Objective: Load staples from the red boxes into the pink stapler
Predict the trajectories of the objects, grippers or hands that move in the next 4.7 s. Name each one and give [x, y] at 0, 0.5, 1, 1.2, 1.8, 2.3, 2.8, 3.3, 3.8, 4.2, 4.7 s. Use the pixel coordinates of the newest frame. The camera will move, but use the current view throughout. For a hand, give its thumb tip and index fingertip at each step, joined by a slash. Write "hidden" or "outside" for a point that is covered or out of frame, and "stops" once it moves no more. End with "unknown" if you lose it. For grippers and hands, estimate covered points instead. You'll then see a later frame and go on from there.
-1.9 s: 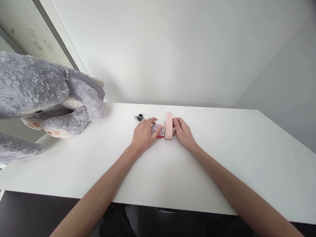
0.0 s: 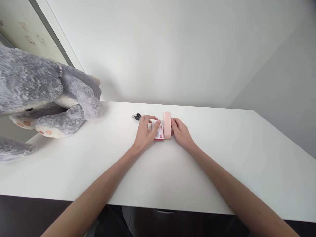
black staple remover: [137, 117] [137, 117] [137, 117] [137, 117] [137, 117] [137, 117] [139, 116] [141, 116] [151, 120] [155, 121] [159, 121]
left hand: [157, 121]/[157, 120] [164, 143]/[155, 116] [157, 131]/[151, 120] [157, 127]/[154, 121] [154, 128]/[153, 121] [151, 132]/[156, 120] [144, 125]/[147, 116] [139, 127]/[141, 115] [144, 129]/[151, 119] [147, 131]/[155, 121] [148, 132]/[158, 122]

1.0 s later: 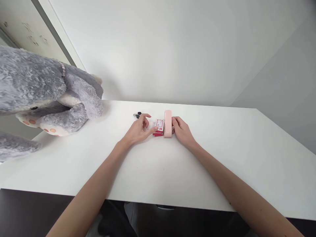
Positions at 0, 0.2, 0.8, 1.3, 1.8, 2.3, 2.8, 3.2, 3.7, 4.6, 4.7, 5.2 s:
black staple remover: [138, 115] [138, 115] [138, 115] [138, 115] [140, 115] [142, 115] [152, 118] [156, 120] [160, 119] stops
left hand: [157, 129]/[152, 119] [158, 125]/[155, 120] [154, 127]/[154, 120] [152, 130]/[157, 118] [145, 124]/[148, 115] [140, 126]/[142, 114] [145, 127]/[152, 117] [148, 129]/[156, 120] [148, 130]/[159, 121] [137, 124]/[139, 115] [133, 123]/[134, 115] [136, 122]/[134, 117]
right hand: [173, 118]/[169, 123] [173, 118]/[169, 122] [173, 118]/[169, 123] [173, 118]/[168, 122] [173, 119]/[169, 123] [172, 118]/[169, 123] [173, 118]/[169, 123] [173, 118]/[168, 122] [173, 118]/[169, 122] [167, 109]/[162, 106] [146, 121]/[144, 121] [147, 142]/[145, 140]

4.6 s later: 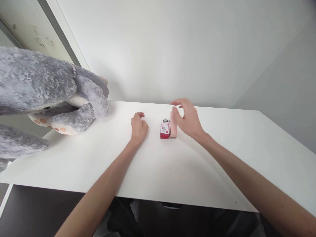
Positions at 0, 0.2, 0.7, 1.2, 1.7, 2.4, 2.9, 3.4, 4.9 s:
pink stapler: [173, 125] [174, 124] [175, 123] [192, 123] [214, 123] [233, 124] stops
red and white staple box: [165, 128] [166, 127] [167, 126] hidden hidden hidden hidden [224, 129] [224, 129]
black staple remover: [165, 120] [165, 120] [165, 120] [182, 120] [201, 121] [218, 123] stops
left hand: [143, 124]/[144, 115] [139, 123]/[139, 115] [141, 121]/[140, 117] [142, 121]/[142, 118] [143, 121]/[143, 117] [144, 121]/[144, 118] [144, 121]/[145, 118] [152, 124]/[154, 122] [168, 135]/[170, 138]
right hand: [174, 109]/[169, 107] [153, 121]/[150, 121] [152, 141]/[149, 139] unknown

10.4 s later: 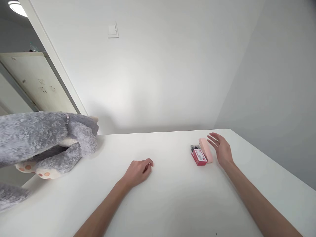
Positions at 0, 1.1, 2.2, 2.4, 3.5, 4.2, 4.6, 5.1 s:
pink stapler: [206, 150] [206, 150] [194, 151] [194, 151] [187, 151] [177, 154] [170, 156] [171, 157]
red and white staple box: [199, 161] [199, 161] [188, 163] [188, 163] [177, 164] [171, 166] [163, 167] [164, 168]
red and white staple box: [199, 159] [199, 159] [189, 161] [189, 161] [177, 161] [171, 163] [163, 165] [164, 165]
red and white staple box: [200, 155] [200, 155] [190, 157] [190, 157] [178, 157] [171, 158] [163, 159] [163, 159]
black staple remover: [194, 147] [194, 147] [182, 149] [182, 149] [180, 148] [167, 149] [163, 149] [161, 149]
left hand: [148, 167]/[152, 169] [148, 166]/[152, 168] [149, 167]/[153, 169] [149, 167]/[153, 169] [149, 166]/[153, 168] [158, 170]/[157, 158] [162, 175]/[157, 153] [159, 165]/[160, 151]
right hand: [218, 135]/[211, 134] [213, 140]/[205, 147] [201, 143]/[195, 150] [203, 143]/[198, 152] [194, 146]/[190, 154] [183, 151]/[178, 155] [178, 156]/[173, 158] [177, 155]/[173, 159]

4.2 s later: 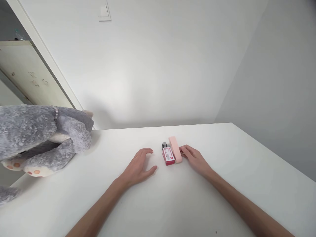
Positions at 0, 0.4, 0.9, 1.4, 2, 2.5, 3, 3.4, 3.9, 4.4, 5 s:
pink stapler: [175, 149] [168, 152] stops
red and white staple box: [169, 162] [160, 164] [161, 164] [161, 164] [161, 164] [161, 164] [126, 166] [123, 161] stops
red and white staple box: [169, 159] [160, 161] [161, 162] [161, 162] [161, 162] [161, 162] [126, 163] [113, 167] stops
red and white staple box: [168, 154] [160, 155] [160, 155] [160, 155] [160, 155] [160, 156] [125, 159] [104, 172] [92, 173] [99, 180] [99, 180]
black staple remover: [165, 145] [160, 145] [159, 145] [139, 142] [122, 148] stops
left hand: [154, 167]/[153, 154] [159, 172]/[154, 149] [156, 161]/[157, 147] [147, 153]/[144, 143] [147, 157]/[146, 146] [160, 167]/[155, 149] [127, 170]/[116, 153] [115, 175]/[96, 159] [86, 172]/[84, 168] [105, 185]/[94, 168] [126, 166]/[116, 153]
right hand: [182, 147]/[176, 151] [176, 152]/[170, 154] [175, 151]/[171, 155] [179, 148]/[174, 152] [181, 147]/[178, 151] [180, 147]/[177, 152] [181, 150]/[178, 155] [181, 152]/[178, 155] [182, 152]/[179, 156] [181, 152]/[178, 156] [174, 159]/[172, 156]

